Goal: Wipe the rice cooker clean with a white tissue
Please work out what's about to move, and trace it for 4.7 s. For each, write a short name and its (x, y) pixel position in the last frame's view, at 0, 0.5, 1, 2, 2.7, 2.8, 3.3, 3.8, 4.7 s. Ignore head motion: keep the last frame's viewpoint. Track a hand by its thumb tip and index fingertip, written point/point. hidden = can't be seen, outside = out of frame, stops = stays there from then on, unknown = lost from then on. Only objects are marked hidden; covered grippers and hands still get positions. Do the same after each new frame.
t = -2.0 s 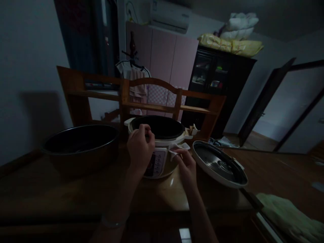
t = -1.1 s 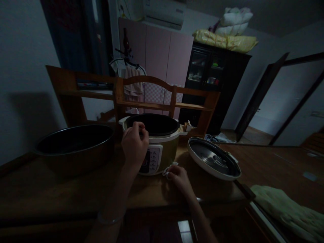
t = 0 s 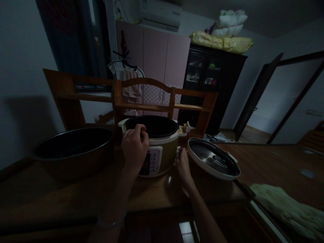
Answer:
white tissue: (179, 151) (182, 139) (179, 152) (166, 159) (183, 123) (184, 123) (184, 121) (185, 124) (195, 127)
right hand: (177, 155)/(177, 152) (182, 142)/(183, 137) (178, 156)/(173, 152) (165, 174)/(160, 159) (188, 127)/(183, 124) (187, 127)/(182, 124) (186, 125)/(181, 124) (191, 136)/(179, 127) (201, 140)/(190, 132)

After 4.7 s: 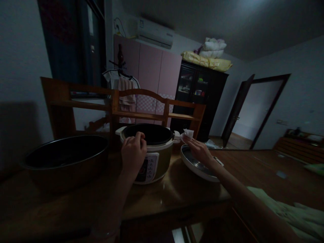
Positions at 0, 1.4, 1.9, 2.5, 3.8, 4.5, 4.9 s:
white tissue: (187, 135) (180, 134) (181, 149) (180, 141) (178, 146) (177, 132) (178, 133)
left hand: (142, 139)/(145, 138) (142, 140)/(145, 138) (142, 140)/(145, 138) (142, 140)/(145, 139) (142, 140)/(145, 139) (143, 141)/(146, 142) (142, 144)/(145, 145)
right hand: (192, 147)/(183, 139) (180, 133)/(180, 135) (186, 147)/(183, 149) (182, 143)/(179, 139) (176, 139)/(175, 138) (178, 127)/(177, 128) (180, 129)/(179, 130)

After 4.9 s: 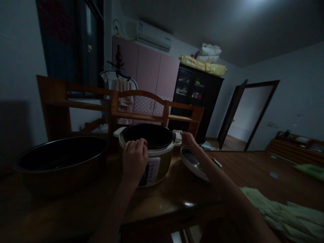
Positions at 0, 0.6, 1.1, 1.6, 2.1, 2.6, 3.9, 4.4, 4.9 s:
white tissue: (178, 134) (182, 140) (182, 149) (180, 148) (177, 146) (175, 151) (163, 175) (177, 157) (170, 156)
right hand: (180, 131)/(178, 132) (185, 136)/(183, 136) (188, 149)/(185, 151) (184, 150)/(178, 147) (179, 152)/(179, 143) (178, 155)/(173, 149) (165, 190)/(156, 177) (182, 163)/(178, 156) (171, 166)/(166, 154)

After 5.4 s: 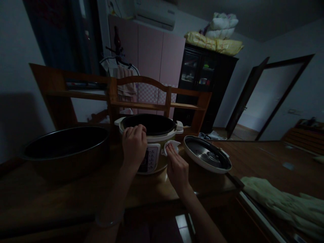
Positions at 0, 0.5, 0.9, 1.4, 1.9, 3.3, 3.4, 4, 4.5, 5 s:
white tissue: (171, 147) (170, 155) (171, 143) (171, 146) (171, 148) (170, 151) (169, 154) (169, 141) (169, 145) (167, 149)
right hand: (172, 159)/(165, 146) (173, 165)/(168, 152) (172, 154)/(167, 140) (171, 159)/(166, 144) (171, 160)/(166, 145) (170, 163)/(164, 150) (170, 166)/(164, 154) (174, 148)/(170, 140) (171, 147)/(166, 146) (170, 152)/(165, 151)

